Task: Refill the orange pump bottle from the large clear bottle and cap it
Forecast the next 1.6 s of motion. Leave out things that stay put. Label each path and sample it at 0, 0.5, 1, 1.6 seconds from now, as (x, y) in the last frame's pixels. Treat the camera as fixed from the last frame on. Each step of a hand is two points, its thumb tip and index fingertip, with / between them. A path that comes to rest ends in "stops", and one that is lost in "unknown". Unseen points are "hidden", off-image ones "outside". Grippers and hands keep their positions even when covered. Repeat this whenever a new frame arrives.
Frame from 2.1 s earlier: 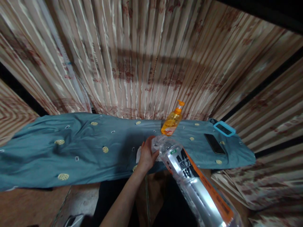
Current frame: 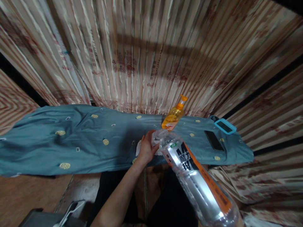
right hand: (211, 214)/(222, 190) (210, 219)/(222, 201) (209, 218)/(222, 197) (207, 215)/(218, 185)

